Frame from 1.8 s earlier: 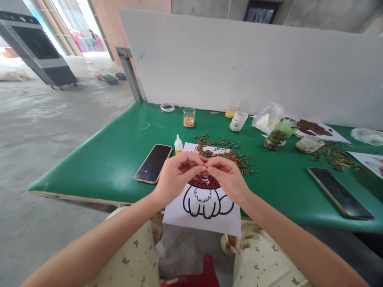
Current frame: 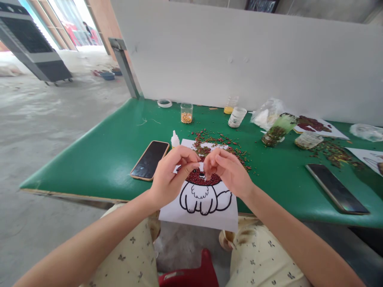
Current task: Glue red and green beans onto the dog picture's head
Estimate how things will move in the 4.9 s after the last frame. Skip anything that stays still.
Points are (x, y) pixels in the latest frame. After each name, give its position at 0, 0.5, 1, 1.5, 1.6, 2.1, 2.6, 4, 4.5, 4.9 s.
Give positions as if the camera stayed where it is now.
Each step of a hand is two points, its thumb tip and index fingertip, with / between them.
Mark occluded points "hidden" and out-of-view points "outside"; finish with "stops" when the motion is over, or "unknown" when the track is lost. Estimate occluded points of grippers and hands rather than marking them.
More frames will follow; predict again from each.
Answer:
left hand: (196, 163)/(195, 164) (192, 152)/(193, 152) (191, 156)/(191, 160) (190, 156)/(195, 153) (190, 155)/(195, 151) (183, 157)/(191, 153) (171, 164)/(181, 162) (177, 158)/(178, 161) (176, 150)/(167, 143) (181, 147)/(174, 149)
right hand: (216, 154)/(215, 164) (239, 145)/(239, 149) (245, 143)/(245, 147) (251, 144)/(248, 143) (252, 145)/(247, 141) (244, 149)/(238, 143) (235, 146)/(232, 143) (205, 139)/(204, 141) (216, 159)/(216, 163) (210, 170)/(210, 173)

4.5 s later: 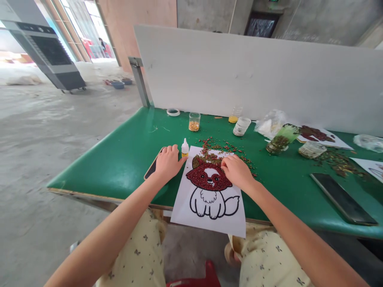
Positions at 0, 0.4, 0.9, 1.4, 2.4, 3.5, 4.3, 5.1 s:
small white glue bottle with yellow label: (185, 149) (186, 148) (185, 148) (185, 148) (185, 148) (185, 147) (194, 145) (193, 149)
left hand: (187, 156)/(177, 149) (190, 153)/(184, 155) (190, 153)/(182, 156) (190, 153)/(182, 156) (189, 153)/(181, 156) (189, 153)/(181, 156) (202, 150)/(200, 154) (196, 157)/(194, 154)
right hand: (223, 166)/(223, 169) (219, 175)/(219, 178) (214, 180)/(214, 185) (213, 179)/(213, 184) (213, 180)/(213, 185) (214, 180)/(214, 186) (210, 172)/(207, 151) (238, 162)/(235, 162)

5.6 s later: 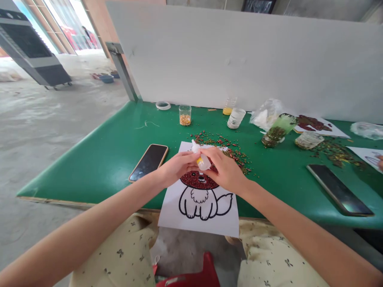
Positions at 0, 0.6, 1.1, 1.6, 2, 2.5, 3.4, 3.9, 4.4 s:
small white glue bottle with yellow label: (201, 160) (216, 157) (205, 157) (208, 163) (209, 164) (209, 166) (212, 161) (209, 163) (210, 165)
left hand: (201, 152)/(206, 160) (217, 173)/(217, 162) (212, 166)/(210, 162) (213, 171)/(213, 167) (211, 172)/(210, 171) (208, 172)/(206, 173) (217, 172)/(216, 165) (208, 171)/(209, 169) (207, 171)/(209, 172)
right hand: (204, 168)/(197, 152) (211, 164)/(214, 157) (207, 171)/(205, 153) (203, 175)/(201, 159) (203, 177)/(205, 163) (203, 177)/(208, 165) (210, 166)/(210, 153) (205, 175)/(203, 157) (204, 175)/(206, 161)

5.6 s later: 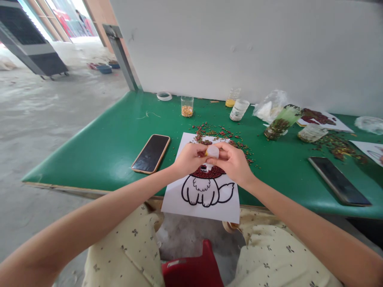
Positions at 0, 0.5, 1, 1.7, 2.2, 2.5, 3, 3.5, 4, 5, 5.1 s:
left hand: (212, 159)/(209, 161) (212, 158)/(209, 161) (212, 157)/(209, 161) (224, 165)/(221, 154) (217, 160)/(218, 154) (216, 161)/(218, 157) (216, 160)/(216, 158) (216, 161)/(218, 157) stops
right hand: (207, 161)/(209, 152) (208, 159)/(209, 152) (208, 159)/(209, 151) (213, 154)/(216, 145) (208, 168)/(206, 142) (207, 166)/(207, 147) stops

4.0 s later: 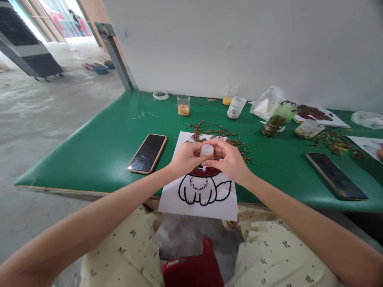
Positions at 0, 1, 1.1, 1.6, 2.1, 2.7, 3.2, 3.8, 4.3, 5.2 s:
left hand: (213, 158)/(216, 155) (213, 158)/(215, 154) (213, 158)/(215, 154) (214, 157)/(216, 153) (214, 156)/(214, 153) (209, 156)/(210, 152) (208, 156)/(208, 154) stops

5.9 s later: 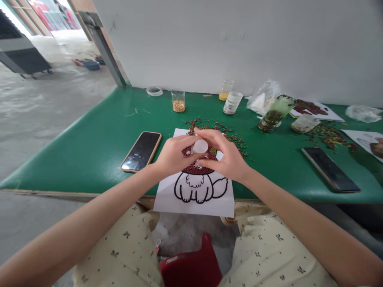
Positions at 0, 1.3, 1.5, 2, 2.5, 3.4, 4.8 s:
small white glue bottle with yellow label: (199, 148) (264, 135) (261, 132) stops
left hand: (204, 152)/(204, 147) (178, 134)/(191, 124) (178, 134)/(190, 133) (181, 137)/(191, 137) (182, 143)/(189, 142) (182, 145)/(187, 136) (182, 145)/(187, 137)
right hand: (197, 165)/(197, 134) (254, 138)/(259, 134) (252, 138)/(257, 133) (266, 127)/(286, 114) (212, 137)/(211, 139) (201, 124)/(200, 126) (198, 124)/(197, 126)

